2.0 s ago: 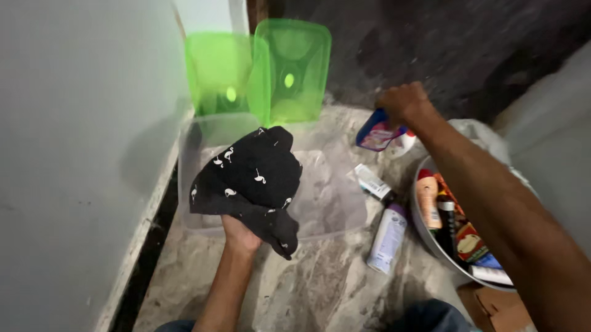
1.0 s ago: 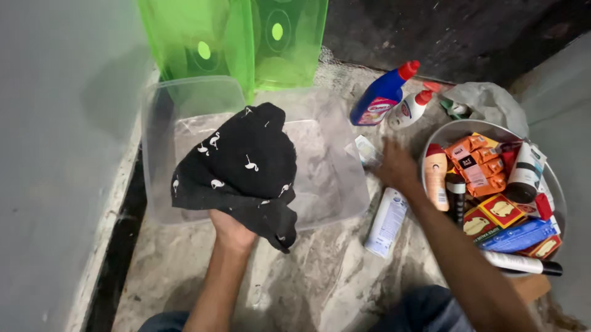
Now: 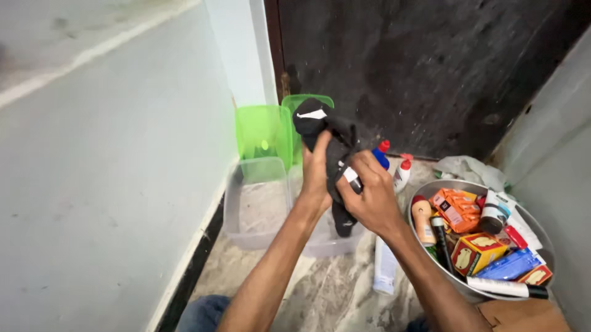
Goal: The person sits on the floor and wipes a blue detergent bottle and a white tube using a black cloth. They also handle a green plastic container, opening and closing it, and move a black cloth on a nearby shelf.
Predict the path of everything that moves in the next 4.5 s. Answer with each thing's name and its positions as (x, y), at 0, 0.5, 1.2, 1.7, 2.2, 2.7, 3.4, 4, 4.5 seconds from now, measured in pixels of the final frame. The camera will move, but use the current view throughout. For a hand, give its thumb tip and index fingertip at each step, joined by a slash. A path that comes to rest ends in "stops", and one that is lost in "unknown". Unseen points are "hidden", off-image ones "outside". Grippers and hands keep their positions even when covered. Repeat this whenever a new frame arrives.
black cloth with white flamingo print: (332, 152) (337, 150) (348, 146) (392, 156) (366, 138) (351, 158) (351, 149) (379, 152) (391, 141)
white charcoal face wash tube with black cap: (349, 175) (366, 139) (380, 106) (383, 54) (353, 65) (393, 103) (401, 103) (411, 104) (409, 86)
left hand: (325, 131)/(329, 125) (326, 113)/(340, 111) (342, 106)/(352, 102) (371, 101)/(381, 91) (339, 103)/(335, 88) (356, 136)/(362, 129) (347, 103)/(347, 93) (400, 162)/(393, 119) (393, 134)/(379, 92)
right hand: (341, 173)/(347, 156) (379, 148)/(365, 128) (391, 152)/(382, 111) (383, 133)/(398, 84) (343, 159)/(395, 94) (414, 94)/(428, 67) (361, 159)/(360, 108) (420, 121)/(421, 54) (380, 137)/(392, 94)

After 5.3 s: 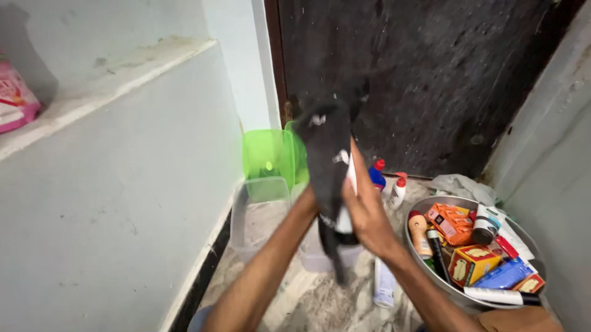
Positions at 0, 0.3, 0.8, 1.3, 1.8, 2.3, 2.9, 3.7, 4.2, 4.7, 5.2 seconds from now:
black cloth with white flamingo print: (329, 166) (316, 177) (324, 180) (344, 181) (361, 179) (361, 180) (382, 202) (367, 203) (372, 207) (355, 194) (338, 174)
white charcoal face wash tube with black cap: (348, 194) (363, 175) (349, 150) (358, 138) (370, 136) (367, 130) (382, 120) (364, 129) (361, 113) (370, 122) (353, 120)
left hand: (355, 152)/(358, 137) (358, 160)/(362, 145) (368, 174)/(374, 160) (335, 121)/(341, 124) (338, 110)/(344, 112) (337, 114)/(346, 116) (373, 156)/(372, 151) (361, 161)/(365, 149) (354, 154)/(364, 144) (359, 164)/(364, 146) (354, 160)/(362, 144)
right hand: (345, 176)/(353, 136) (380, 149)/(369, 118) (354, 145)/(365, 102) (359, 150)/(369, 110) (359, 161)/(369, 120) (349, 165)/(369, 117) (399, 112)/(409, 89) (370, 149)/(369, 101) (364, 127)/(373, 104) (377, 143)/(377, 107) (361, 160)/(362, 119)

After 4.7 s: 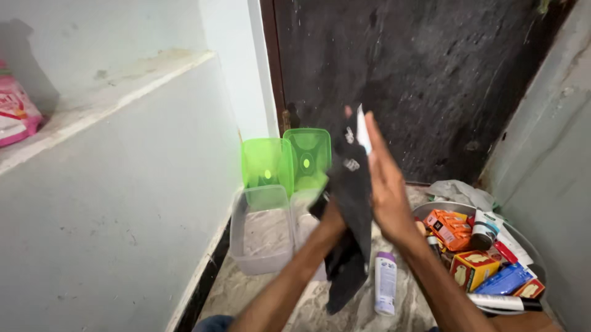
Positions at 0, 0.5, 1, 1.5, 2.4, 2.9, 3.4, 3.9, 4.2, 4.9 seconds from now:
black cloth with white flamingo print: (351, 203) (334, 183) (318, 188) (320, 191) (310, 203) (305, 190) (368, 204) (331, 183) (361, 168) (354, 190)
white charcoal face wash tube with black cap: (363, 134) (347, 132) (342, 143) (348, 150) (331, 175) (335, 181) (378, 145) (357, 175) (360, 122) (356, 140)
left hand: (355, 174)/(359, 156) (350, 169)/(357, 154) (349, 197)/(356, 178) (351, 197)/(357, 175) (343, 196)/(346, 170) (342, 197)/(344, 167) (379, 187)/(361, 152) (342, 141)/(302, 127) (357, 158)/(335, 130) (358, 179)/(350, 161)
right hand: (370, 154)/(369, 119) (355, 170)/(355, 131) (345, 155)/(347, 119) (349, 169)/(353, 124) (335, 183)/(335, 141) (337, 188)/(339, 146) (403, 137)/(378, 124) (356, 181)/(354, 143) (367, 168)/(369, 129) (372, 147)/(370, 126)

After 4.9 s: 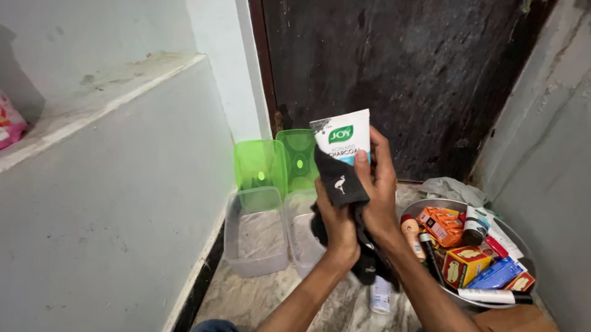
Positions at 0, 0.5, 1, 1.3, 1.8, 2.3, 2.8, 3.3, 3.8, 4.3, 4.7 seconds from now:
black cloth with white flamingo print: (344, 194) (338, 221) (335, 197) (348, 194) (344, 179) (352, 191) (334, 188) (346, 199) (312, 180) (342, 201) (335, 199)
white charcoal face wash tube with black cap: (344, 145) (367, 160) (372, 159) (361, 146) (358, 144) (355, 142) (340, 138) (351, 133) (340, 249) (345, 134) (344, 141)
left hand: (348, 183)/(340, 165) (325, 192)/(351, 180) (348, 198)/(339, 184) (346, 197)/(347, 184) (335, 169)/(343, 149) (338, 185)/(351, 166) (328, 187)/(342, 179) (340, 189)/(351, 184) (320, 186)/(324, 172) (346, 202)/(356, 195) (331, 198)/(340, 186)
right hand: (360, 151)/(358, 130) (385, 147)/(378, 133) (345, 170)/(400, 130) (364, 169)/(383, 123) (351, 226)/(346, 208) (355, 164)/(356, 118) (344, 142)/(340, 107) (352, 130)/(353, 90) (340, 201)/(329, 165) (347, 144)/(345, 105) (338, 157)/(342, 117)

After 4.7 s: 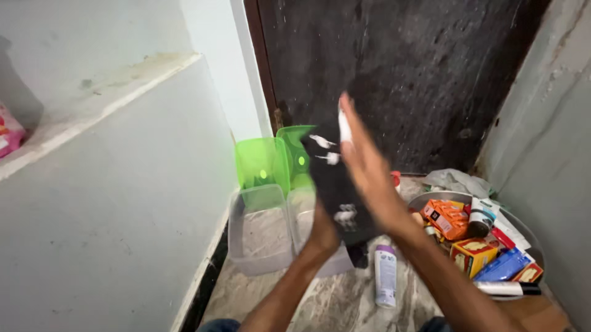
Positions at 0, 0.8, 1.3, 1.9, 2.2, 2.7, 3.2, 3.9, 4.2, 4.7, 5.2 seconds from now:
black cloth with white flamingo print: (336, 189) (345, 192) (350, 198) (334, 164) (350, 178) (350, 195) (340, 173) (372, 208) (363, 213) (365, 193) (333, 194)
white charcoal face wash tube with black cap: (344, 129) (362, 131) (349, 137) (357, 173) (365, 146) (367, 145) (376, 183) (370, 138) (391, 147) (384, 145) (358, 160)
left hand: (332, 189)/(342, 176) (341, 189)/(325, 166) (341, 171)/(342, 167) (322, 141)/(327, 129) (337, 155)/(339, 143) (344, 154)/(350, 144) (319, 142)/(326, 136) (366, 188)/(365, 181) (356, 181)/(365, 179) (355, 179)/(363, 173) (355, 195)/(363, 183)
right hand: (338, 146)/(342, 104) (375, 134)/(370, 115) (362, 153)/(376, 114) (347, 199)/(372, 148) (359, 191)/(378, 150) (371, 198)/(377, 165) (369, 179)/(371, 149) (394, 153)/(403, 114) (377, 129)/(421, 96) (378, 151)/(399, 106) (363, 161)/(365, 119)

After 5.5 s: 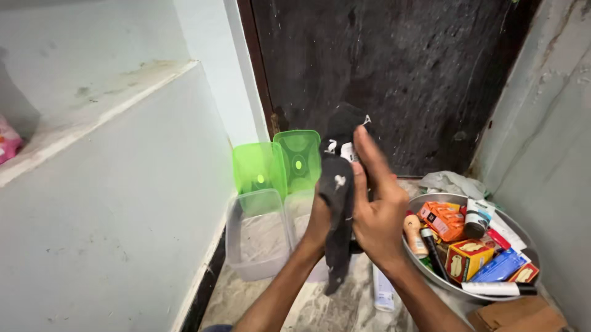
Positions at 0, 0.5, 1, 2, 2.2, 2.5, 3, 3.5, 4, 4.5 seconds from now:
black cloth with white flamingo print: (338, 189) (323, 187) (379, 204) (369, 208) (356, 194) (334, 180) (323, 198) (391, 233) (359, 205) (332, 190)
white charcoal face wash tube with black cap: (348, 155) (345, 176) (387, 136) (367, 134) (361, 154) (365, 198) (358, 180) (408, 138) (378, 136) (354, 159)
left hand: (344, 187)/(349, 175) (354, 204)/(355, 179) (380, 205)/(379, 176) (359, 185)/(357, 158) (359, 192)/(354, 163) (339, 191)/(348, 174) (340, 206)/(359, 202) (376, 206)/(386, 202) (355, 194)/(362, 186) (337, 194)/(348, 184)
right hand: (354, 165)/(353, 135) (353, 194)/(345, 152) (395, 143)/(394, 96) (370, 160)/(373, 104) (373, 162)/(366, 122) (366, 189)/(367, 142) (373, 167)/(377, 134) (423, 142)/(431, 95) (384, 161)/(392, 113) (357, 181)/(360, 136)

